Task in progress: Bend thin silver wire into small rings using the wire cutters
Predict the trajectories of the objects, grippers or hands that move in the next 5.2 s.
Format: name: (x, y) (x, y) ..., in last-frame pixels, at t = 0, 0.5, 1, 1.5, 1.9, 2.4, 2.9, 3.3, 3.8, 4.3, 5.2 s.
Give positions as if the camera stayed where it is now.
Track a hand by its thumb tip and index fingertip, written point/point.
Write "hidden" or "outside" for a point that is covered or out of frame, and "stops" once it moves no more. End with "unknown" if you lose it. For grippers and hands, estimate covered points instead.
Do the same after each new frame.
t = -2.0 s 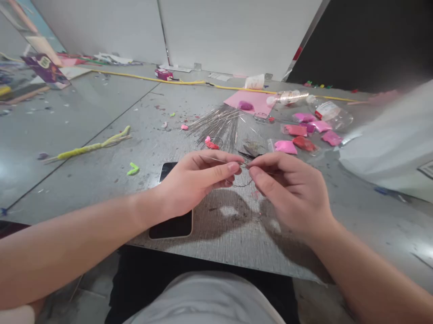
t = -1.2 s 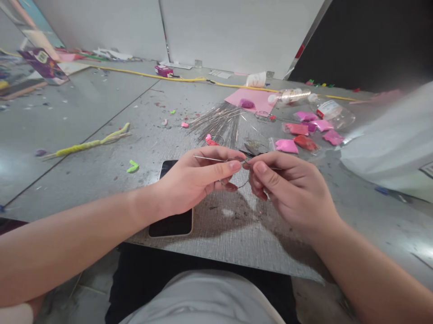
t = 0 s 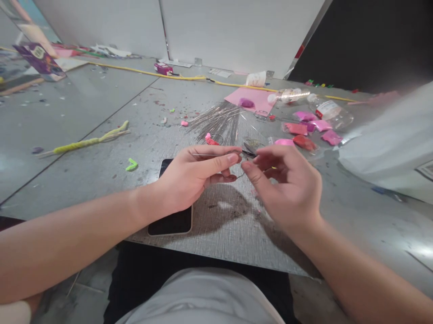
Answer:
thin silver wire with ring: (239, 165) (242, 164) (244, 162) (244, 161) (246, 159) (246, 161) (243, 165) (245, 170) (245, 175) (245, 174) (235, 151)
yellow and black wire cutters: (253, 154) (253, 154) (253, 154) (253, 154) (253, 154) (253, 154) (253, 154) (253, 154) (253, 154) (253, 154) (285, 138)
left hand: (241, 156)/(239, 151) (243, 162)/(245, 156) (242, 159)/(243, 153) (240, 158)/(243, 152) (242, 159)/(245, 152) (247, 161)/(249, 155) (242, 164)/(244, 157) (243, 175)/(242, 168) (245, 176)/(243, 169) (242, 177)/(238, 170) (231, 158)/(225, 149)
right hand: (241, 166)/(257, 158) (245, 165)/(233, 160) (245, 159)/(238, 155) (246, 159)/(254, 153) (247, 155)/(251, 152) (243, 159)/(245, 155) (247, 161)/(246, 159) (248, 171)/(244, 168) (247, 170)/(247, 174) (249, 166)/(246, 168) (282, 170)/(283, 137)

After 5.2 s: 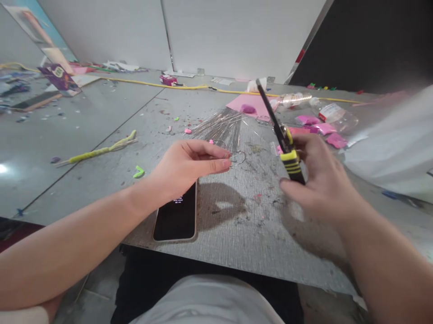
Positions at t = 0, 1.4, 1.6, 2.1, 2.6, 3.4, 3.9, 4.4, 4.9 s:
thin silver wire with ring: (236, 158) hidden hidden hidden hidden hidden hidden (242, 179) (243, 182)
yellow and black wire cutters: (286, 144) (240, 174) (239, 175) (240, 179) (239, 182) (236, 190) (231, 194) (235, 180) (235, 181)
left hand: (232, 165)/(226, 156) (239, 183)/(236, 177) (238, 181)/(238, 177) (233, 183)/(237, 178) (234, 181)/(234, 184) (236, 193)/(230, 186) (230, 196)/(229, 185) (226, 184)/(224, 179) (225, 192)/(222, 179)
right hand: (283, 176)/(283, 143) (268, 199)/(263, 159) (268, 199)/(259, 158) (266, 198)/(263, 158) (265, 199)/(265, 156) (264, 199)/(262, 152) (257, 194)/(252, 164) (262, 190)/(266, 152) (258, 192)/(265, 155)

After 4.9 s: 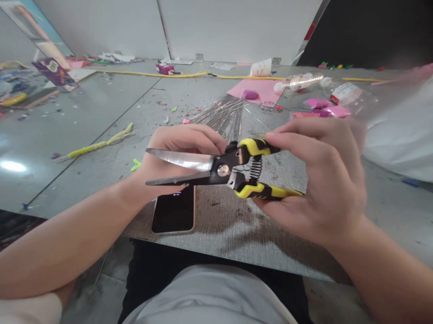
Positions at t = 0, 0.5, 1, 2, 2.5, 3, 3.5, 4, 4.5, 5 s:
left hand: (218, 181)/(217, 168) (216, 175)/(218, 168) (219, 174)/(221, 167) (220, 181)/(230, 164) (219, 181)/(230, 164) (224, 177)/(233, 165) (224, 178)/(227, 164) (220, 175)/(226, 158) (221, 185)/(230, 166) (222, 190)/(228, 167)
right hand: (259, 181)/(266, 138) (256, 183)/(263, 141) (256, 183)/(263, 146) (266, 180)/(262, 150) (259, 182)/(262, 151) (259, 183)/(263, 151) (264, 183)/(261, 150) (271, 184)/(262, 151) (265, 186)/(258, 157) (267, 188)/(259, 157)

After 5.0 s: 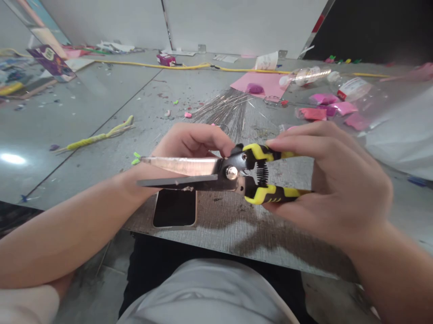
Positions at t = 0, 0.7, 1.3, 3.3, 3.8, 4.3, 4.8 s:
thin silver wire with ring: hidden hidden hidden (248, 175) (245, 162) (242, 152) (248, 156)
yellow and black wire cutters: (239, 174) (240, 169) (239, 169) (239, 177) (245, 168) (252, 160) (256, 159)
left hand: (227, 186)/(233, 161) (224, 171)/(232, 157) (227, 180)/(224, 169) (224, 174)/(231, 161) (229, 165)/(226, 156) (238, 154)/(228, 147) (245, 154)/(236, 151)
right hand: (273, 184)/(267, 151) (262, 179)/(265, 147) (261, 183)/(264, 148) (270, 179)/(270, 157) (271, 180)/(276, 142) (249, 173)/(265, 160) (262, 169)/(257, 151)

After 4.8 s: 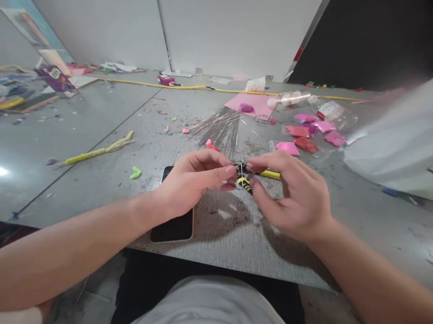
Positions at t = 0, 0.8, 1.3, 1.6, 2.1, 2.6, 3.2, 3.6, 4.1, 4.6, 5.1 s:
thin silver wire with ring: (241, 173) (247, 185) (243, 189) (242, 185) (242, 188) (241, 187) (241, 186) (247, 190) (244, 188) (246, 185) (247, 189)
left hand: (238, 171)/(230, 168) (246, 187)/(240, 182) (246, 187)/(243, 184) (246, 186)/(245, 183) (245, 188)/(240, 186) (245, 191)/(238, 188) (244, 188)/(236, 189) (250, 196)/(239, 196) (249, 185)/(242, 189) (247, 184)/(241, 181) (244, 193)/(240, 192)
right hand: (254, 183)/(248, 169) (255, 177)/(249, 178) (252, 178)/(243, 176) (250, 178)/(244, 176) (249, 183)/(245, 181) (248, 184)/(242, 184) (246, 189)/(241, 188) (256, 178)/(248, 187) (252, 174)/(247, 182) (248, 184)/(244, 183) (247, 185)/(244, 187)

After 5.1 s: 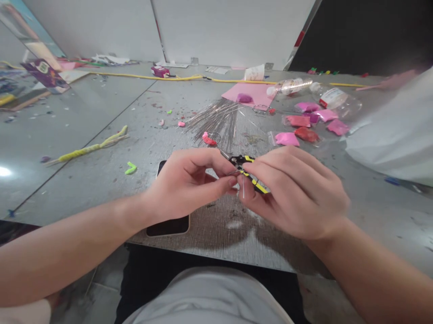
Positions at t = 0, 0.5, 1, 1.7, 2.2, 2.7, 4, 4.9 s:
thin silver wire with ring: (242, 180) (241, 177) (234, 171) (236, 184) (239, 189) (231, 174) (240, 176) (241, 175)
left hand: (239, 184)/(234, 184) (234, 182)/(231, 185) (230, 179)/(228, 179) (236, 189)/(238, 194) (234, 192)/(236, 200) (236, 171)/(229, 175) (241, 180)/(232, 183) (238, 180)/(245, 181)
right hand: (242, 177)/(239, 178) (240, 178)/(236, 184) (244, 171)/(235, 177) (246, 185)/(241, 194) (245, 189)/(246, 197) unknown

